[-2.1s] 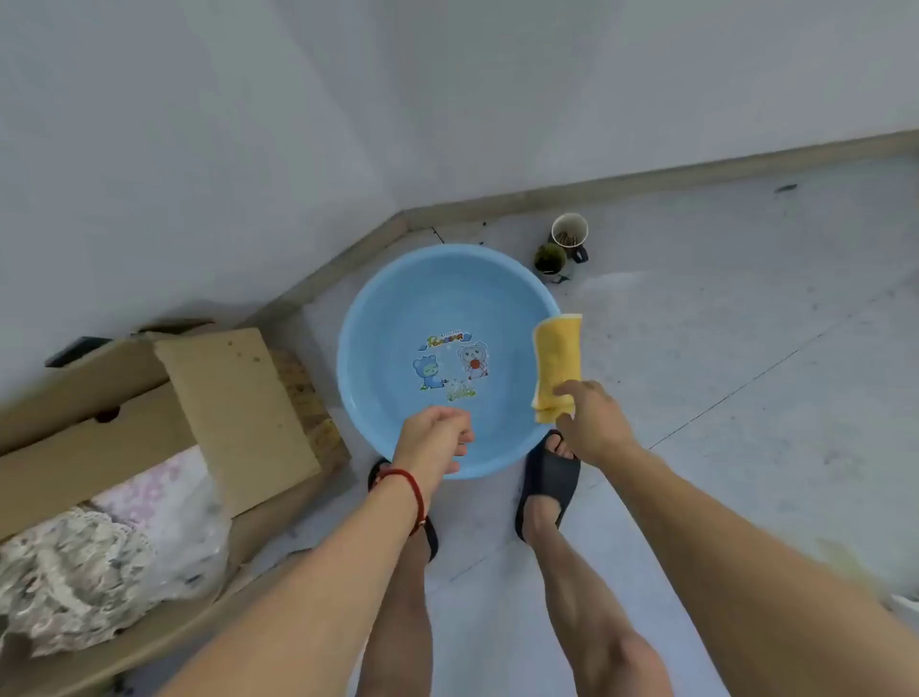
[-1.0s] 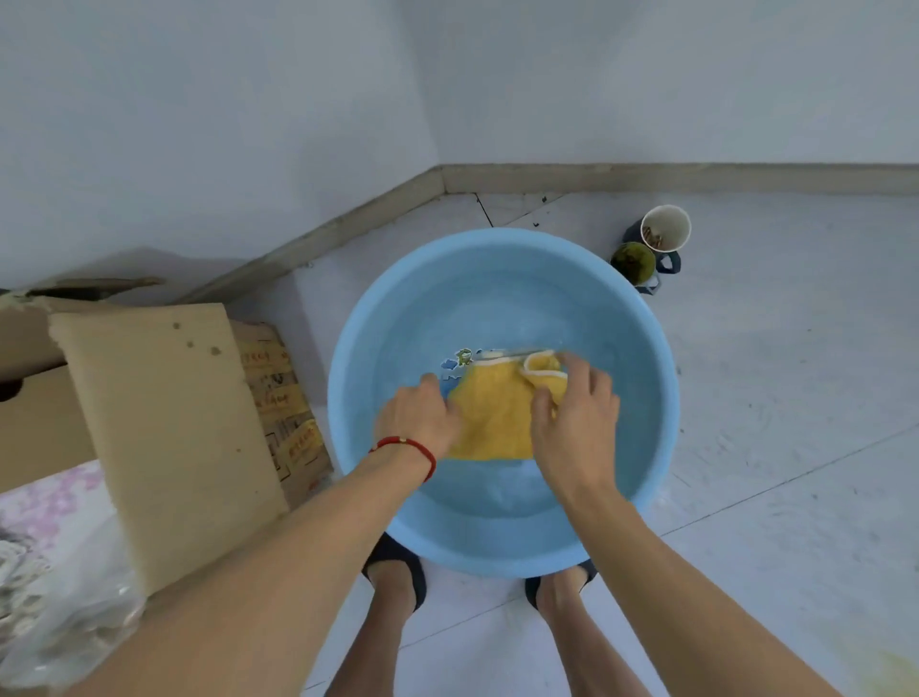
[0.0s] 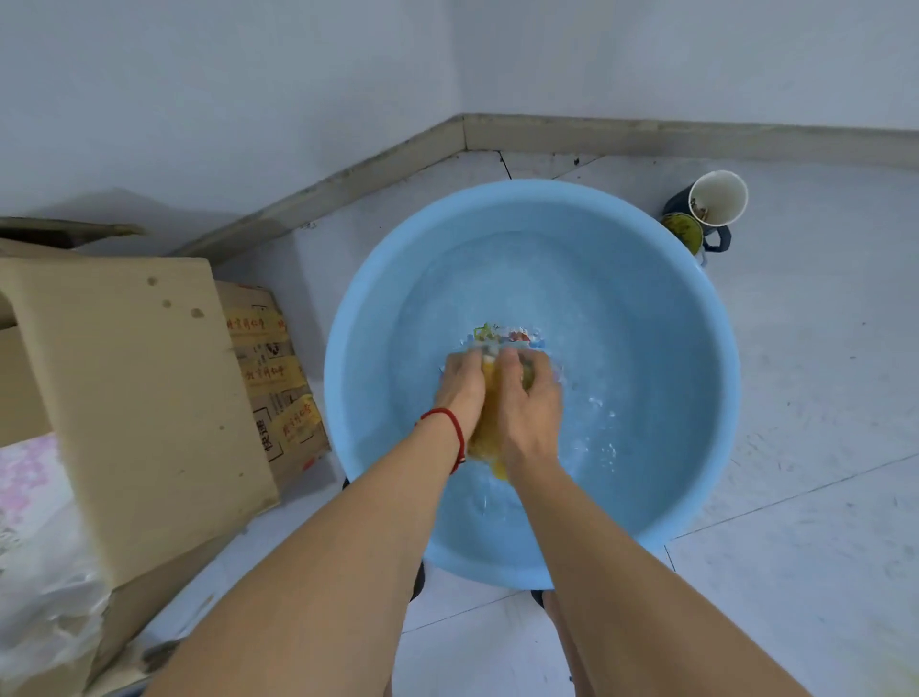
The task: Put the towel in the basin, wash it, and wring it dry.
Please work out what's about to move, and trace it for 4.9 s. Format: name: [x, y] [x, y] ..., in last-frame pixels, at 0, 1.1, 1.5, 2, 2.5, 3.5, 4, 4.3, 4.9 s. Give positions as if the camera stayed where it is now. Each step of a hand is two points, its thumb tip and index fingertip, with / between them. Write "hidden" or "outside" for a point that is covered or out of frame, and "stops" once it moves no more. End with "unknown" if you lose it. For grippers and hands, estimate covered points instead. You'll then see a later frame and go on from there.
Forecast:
yellow and grey towel: [490, 407] [510, 386] [506, 365] [525, 383] [522, 393] [545, 420] [592, 443] [588, 429] [585, 403]
left hand: [481, 351]/[493, 372] [436, 362]/[448, 381] [482, 340]/[510, 367] [520, 313]/[517, 342] [490, 427]/[533, 365] [508, 412]/[506, 402] [520, 441]/[556, 412] [537, 374]/[560, 368] [527, 435]/[534, 427]
right hand: [506, 350]/[500, 356] [544, 332]/[557, 335] [480, 344]/[487, 372] [550, 315]/[544, 314] [552, 405]/[572, 365] [549, 480]/[554, 455] [591, 369]/[580, 392] [533, 450]/[515, 456] [575, 447]/[591, 417]

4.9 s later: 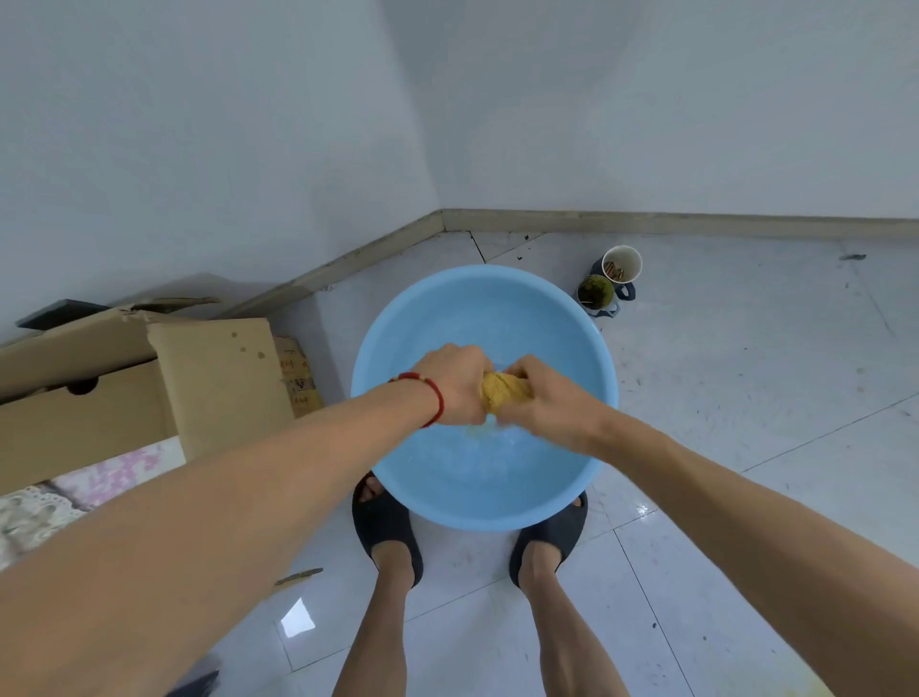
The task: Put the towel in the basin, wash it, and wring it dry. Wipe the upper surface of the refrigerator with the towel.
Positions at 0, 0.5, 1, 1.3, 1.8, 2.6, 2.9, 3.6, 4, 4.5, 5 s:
yellow and grey towel: [501, 391] [488, 405] [489, 391] [517, 416] [489, 404] [487, 397] [484, 377] hidden hidden hidden hidden
left hand: [475, 413]/[476, 405] [456, 385]/[473, 381] [485, 444]/[472, 425] [470, 372]/[480, 376] [458, 388]/[470, 390] [506, 447]/[481, 427] [529, 423]/[512, 407] unknown
right hand: [493, 411]/[504, 398] [473, 442]/[490, 435] [518, 412]/[518, 394] [505, 374]/[478, 401] [485, 424]/[485, 416] [499, 390]/[505, 366] [534, 376]/[521, 332] unknown

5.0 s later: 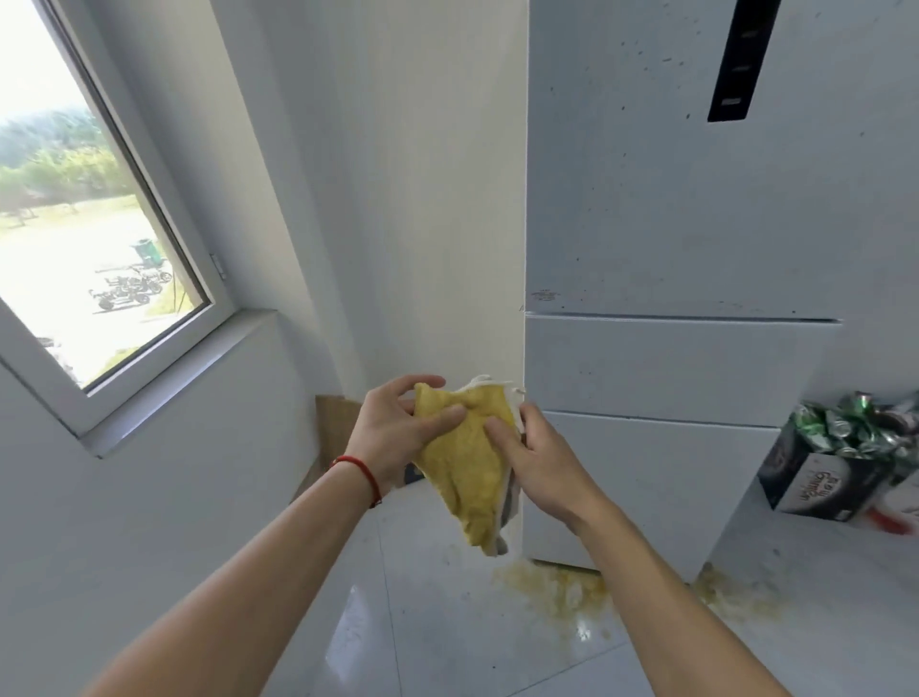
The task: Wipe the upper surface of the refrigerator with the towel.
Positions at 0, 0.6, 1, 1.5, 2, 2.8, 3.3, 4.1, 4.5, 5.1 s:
yellow and grey towel: [467, 457] [550, 423] [551, 443] [574, 434] [638, 448] [686, 389] [698, 351] [679, 402] [745, 324] [818, 65]
left hand: [467, 411]/[448, 384] [535, 372]/[533, 387] [541, 381]/[538, 412] [555, 396]/[539, 389] [577, 402]/[585, 407] [581, 369]/[595, 358] [601, 304]/[614, 307] [672, 358]/[688, 383] [755, 316]/[767, 316] [641, 60]/[666, 48]
right hand: [489, 413]/[489, 413] [567, 403]/[566, 408] [587, 399]/[588, 411] [605, 407]/[612, 397] [707, 442]/[700, 454] [798, 397]/[777, 394] [829, 336]/[812, 321] [688, 359]/[668, 365] [755, 304]/[696, 336] [892, 17]/[819, 31]

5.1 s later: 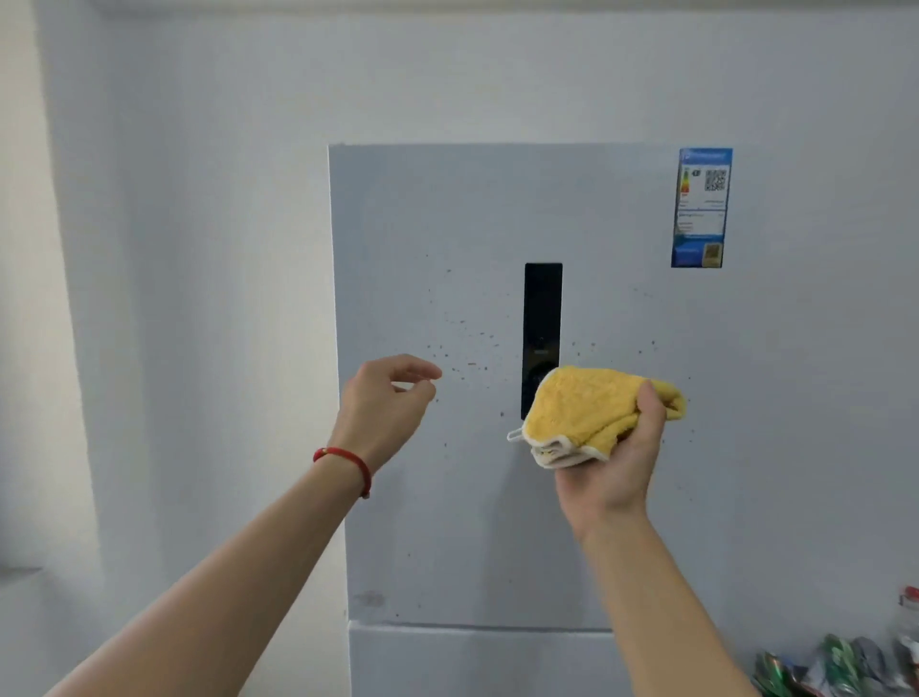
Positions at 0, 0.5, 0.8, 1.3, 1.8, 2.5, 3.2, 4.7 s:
yellow and grey towel: [592, 412] [427, 194] [362, 177] [355, 184] [376, 193] [387, 179] [492, 180] [491, 210]
left hand: [423, 387]/[447, 379] [324, 232]/[334, 204] [303, 167]/[314, 144] [273, 132]/[309, 141] [285, 175]/[306, 174] [309, 186]/[320, 172] [455, 189]/[474, 175] [441, 174]/[459, 142]
right hand: [640, 384]/[585, 382] [382, 211]/[432, 161] [323, 226]/[324, 164] [327, 213]/[324, 161] [355, 224]/[352, 167] [342, 215]/[354, 156] [444, 234]/[439, 166] [458, 248]/[464, 185]

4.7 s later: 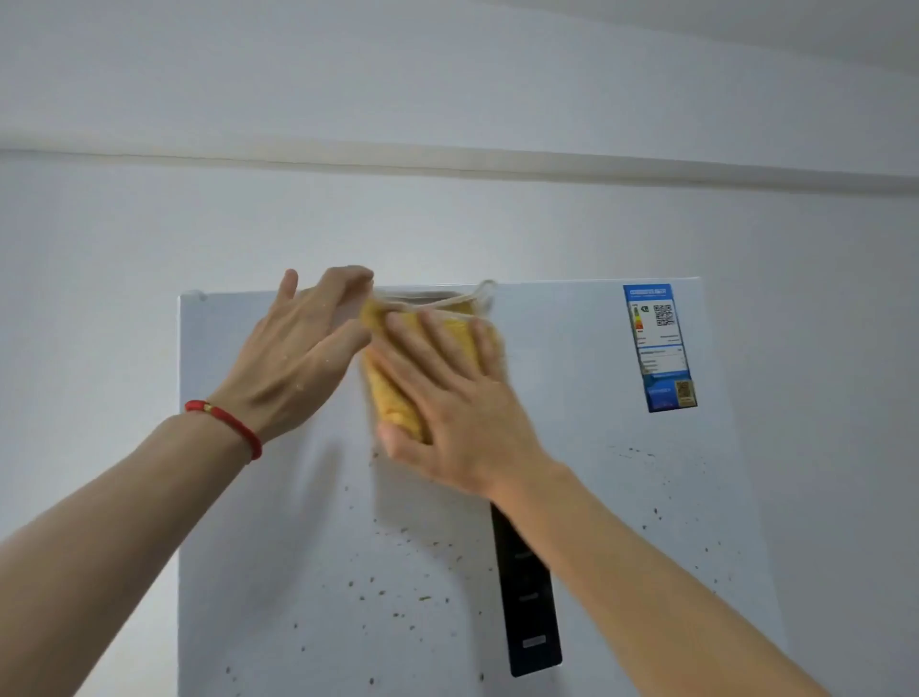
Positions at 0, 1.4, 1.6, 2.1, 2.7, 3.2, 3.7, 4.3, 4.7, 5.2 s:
yellow and grey towel: [428, 362] [367, 434] [409, 466] [443, 487] [569, 477] [585, 471] [653, 501] [671, 531] [439, 567] [374, 567]
left hand: [359, 323]/[378, 281] [198, 333]/[224, 291] [193, 344]/[219, 296] [107, 492]/[173, 424] [312, 514]/[344, 481] [457, 509]/[481, 476] [448, 500]/[469, 479] [316, 550]/[345, 523] [208, 600]/[247, 549] [74, 673]/[141, 592]
right hand: [386, 417]/[387, 332] [322, 495]/[327, 410] [342, 482]/[392, 402] [378, 529]/[419, 448] [521, 534]/[537, 448] [547, 524]/[551, 440] [596, 521]/[637, 456] [618, 535]/[671, 487] [392, 629]/[407, 536] [306, 616]/[351, 529]

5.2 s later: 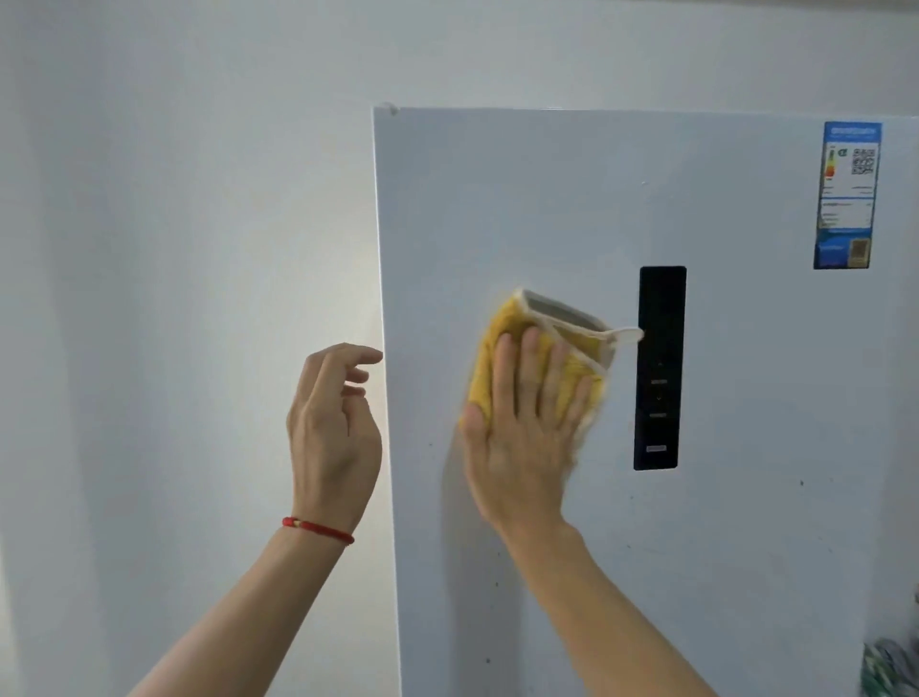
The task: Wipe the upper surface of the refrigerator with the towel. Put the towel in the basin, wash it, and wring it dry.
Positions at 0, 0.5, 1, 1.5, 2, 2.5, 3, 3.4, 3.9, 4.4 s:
yellow and grey towel: [538, 371] [763, 399] [488, 406] [876, 404] [561, 404] [328, 580] outside hidden hidden hidden
left hand: [336, 405]/[375, 358] [376, 435]/[385, 382] [460, 406]/[473, 377] [583, 430]/[585, 388] [433, 432]/[438, 404] [228, 576]/[239, 556] outside unknown
right hand: [483, 400]/[518, 341] [708, 415]/[762, 365] [431, 471]/[440, 391] [836, 424]/[883, 376] [499, 443]/[536, 380] [325, 623]/[288, 586] outside unknown

